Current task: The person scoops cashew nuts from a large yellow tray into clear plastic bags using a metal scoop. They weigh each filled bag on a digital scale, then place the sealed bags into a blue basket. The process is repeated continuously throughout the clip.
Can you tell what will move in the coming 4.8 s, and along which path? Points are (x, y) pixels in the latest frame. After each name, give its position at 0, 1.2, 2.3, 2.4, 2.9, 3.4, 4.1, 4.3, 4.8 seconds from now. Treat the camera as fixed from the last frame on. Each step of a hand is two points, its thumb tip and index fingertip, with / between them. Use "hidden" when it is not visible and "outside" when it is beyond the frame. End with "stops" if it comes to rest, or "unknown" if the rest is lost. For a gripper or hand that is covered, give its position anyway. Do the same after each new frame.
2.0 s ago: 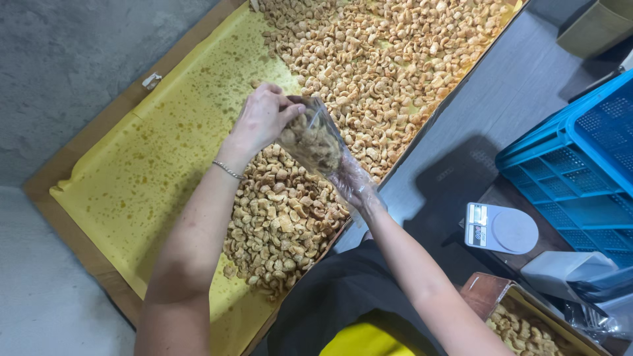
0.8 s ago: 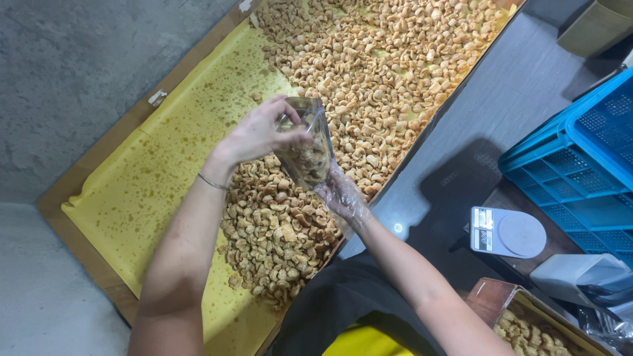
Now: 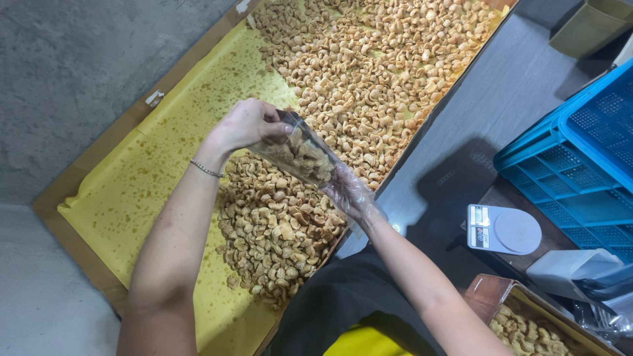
clear plastic pouch of cashews: (297, 151) (310, 150) (326, 248) (326, 247) (333, 245) (341, 242) (383, 251) (389, 244) (492, 172)
left hand: (286, 132)/(279, 134) (316, 129)/(319, 124) (313, 204)/(305, 205) (313, 198)/(311, 199) (318, 200)/(319, 202) (349, 192)/(342, 193) (362, 204)/(354, 202) (386, 197)/(388, 187) (525, 140)/(517, 146)
right hand: (337, 166)/(325, 159) (339, 171)/(328, 160) (326, 206)/(324, 194) (324, 202)/(323, 192) (332, 205)/(337, 194) (357, 194)/(357, 197) (415, 208)/(409, 209) (423, 202)/(417, 206) (539, 156)/(535, 152)

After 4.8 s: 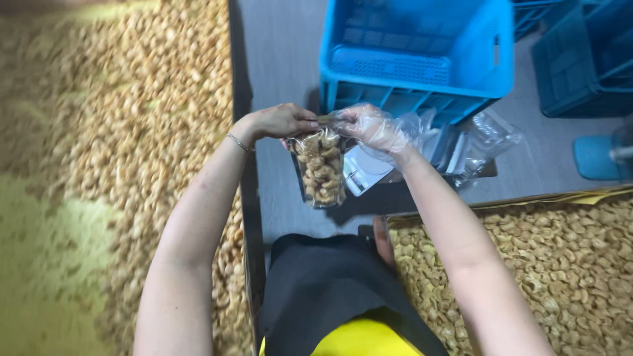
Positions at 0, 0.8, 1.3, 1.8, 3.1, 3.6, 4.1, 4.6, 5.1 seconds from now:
clear plastic pouch of cashews: (319, 163) (396, 71) (376, 104) hidden hidden hidden hidden hidden hidden
clear plastic pouch with silver back: hidden hidden hidden hidden (410, 106) (291, 94) (164, 187) (135, 267) (129, 317)
left hand: (317, 127)/(318, 130) (395, 75)/(406, 62) (400, 88)/(399, 94) (422, 71)/(410, 82) (405, 104)/(407, 109) (292, 104)/(288, 108) (168, 205)/(166, 193) (135, 298)/(94, 287) outside/(115, 340)
right hand: (335, 129)/(332, 126) (410, 62)/(409, 53) (399, 98)/(402, 103) (443, 79)/(446, 74) (416, 103)/(417, 97) (296, 93)/(295, 101) (173, 199)/(179, 202) (141, 272)/(144, 268) (138, 294)/(135, 283)

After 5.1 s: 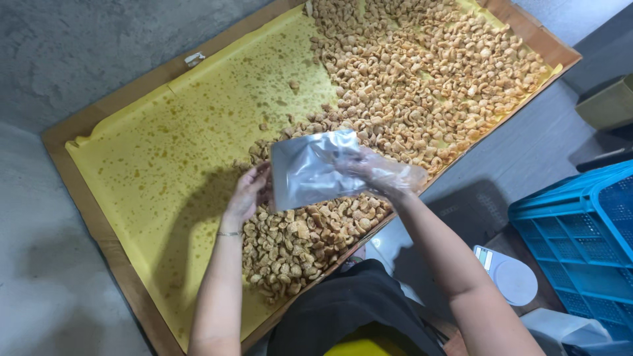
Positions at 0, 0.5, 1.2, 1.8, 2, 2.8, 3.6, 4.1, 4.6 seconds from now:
clear plastic pouch with silver back: (314, 170) (319, 187) (331, 170) (289, 153) (269, 167) (270, 182) (336, 152) (327, 151) (287, 159)
left hand: (266, 176)/(273, 165) (283, 186)/(282, 191) (284, 168)/(290, 175) (276, 154)/(290, 142) (253, 179)/(264, 150) (263, 192)/(264, 166) (346, 162)/(325, 136) (325, 161)/(319, 137) (284, 168)/(276, 142)
right hand: (338, 167)/(336, 157) (354, 190)/(352, 186) (371, 164)/(367, 159) (299, 149)/(295, 122) (288, 215)/(279, 185) (309, 186)/(300, 185) (376, 115)/(375, 107) (369, 113)/(362, 107) (308, 204)/(315, 178)

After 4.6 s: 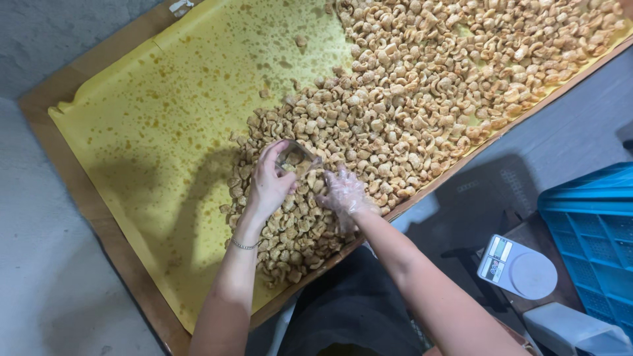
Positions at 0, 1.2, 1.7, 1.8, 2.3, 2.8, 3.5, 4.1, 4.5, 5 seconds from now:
clear plastic pouch with silver back: (298, 163) (375, 142) (376, 150) (370, 156) (325, 158) (314, 153) (309, 151) (372, 139) (375, 142) (360, 144)
left hand: (294, 174)/(286, 141) (377, 154)/(359, 118) (368, 160)/(373, 129) (357, 170)/(363, 137) (314, 174)/(321, 139) (303, 167)/(308, 133) (298, 168)/(301, 131) (365, 159)/(360, 119) (360, 153)/(363, 127) (348, 155)/(354, 124)
right hand: (320, 201)/(329, 171) (428, 118)/(413, 107) (434, 115)/(435, 102) (445, 116)/(442, 105) (373, 143)/(375, 139) (331, 174)/(331, 141) (338, 175)/(341, 166) (396, 113)/(390, 105) (428, 83)/(411, 95) (381, 96)/(375, 94)

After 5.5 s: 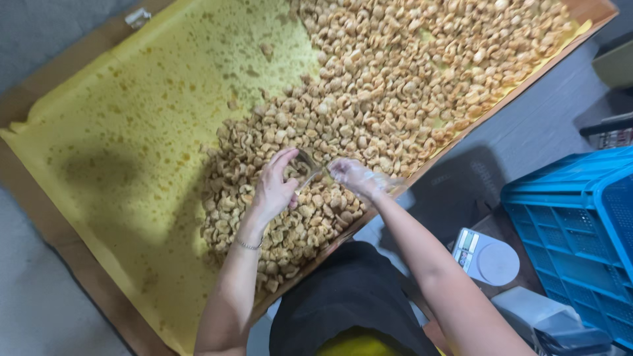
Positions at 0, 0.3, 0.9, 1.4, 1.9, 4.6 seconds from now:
clear plastic pouch with silver back: (304, 170) (289, 178) (318, 170) (327, 164) (324, 167) (543, 253)
left hand: (292, 182)/(296, 152) (280, 190)/(280, 158) (308, 183)/(316, 151) (316, 177)/(324, 146) (317, 179)/(325, 152) (520, 238)/(519, 240)
right hand: (330, 174)/(330, 170) (311, 216)/(307, 205) (351, 169)/(348, 154) (362, 147)/(354, 129) (350, 167)/(345, 154) (564, 284)/(563, 284)

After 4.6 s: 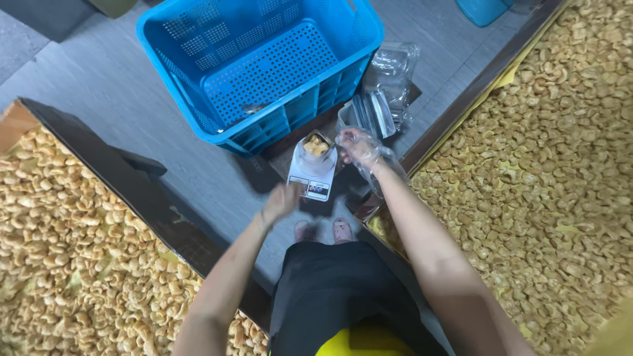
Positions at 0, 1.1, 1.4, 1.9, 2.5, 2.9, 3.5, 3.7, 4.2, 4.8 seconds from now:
clear plastic pouch with silver back: (315, 153) (336, 94) (331, 73) (292, 31) (278, 18) (281, 10) (281, 25) (286, 25) (300, 74) (270, 109)
left hand: (303, 188)/(305, 187) (317, 65)/(306, 67) (343, 49)/(322, 13) (330, 87)/(255, 5) (331, 92)/(240, 22) (306, 82)/(208, 19) (303, 66)/(217, 7) (307, 80)/outside (280, 28)/(274, 14) (278, 116)/(244, 93)
right hand: (340, 139)/(340, 134) (375, 128)/(354, 122) (368, 122)/(346, 106) (355, 90)/(332, 72) (340, 99)/(322, 75) (347, 92)/(324, 72) (345, 91)/(316, 74) (345, 94)/(321, 76) (358, 113)/(338, 94) (331, 134)/(310, 113)

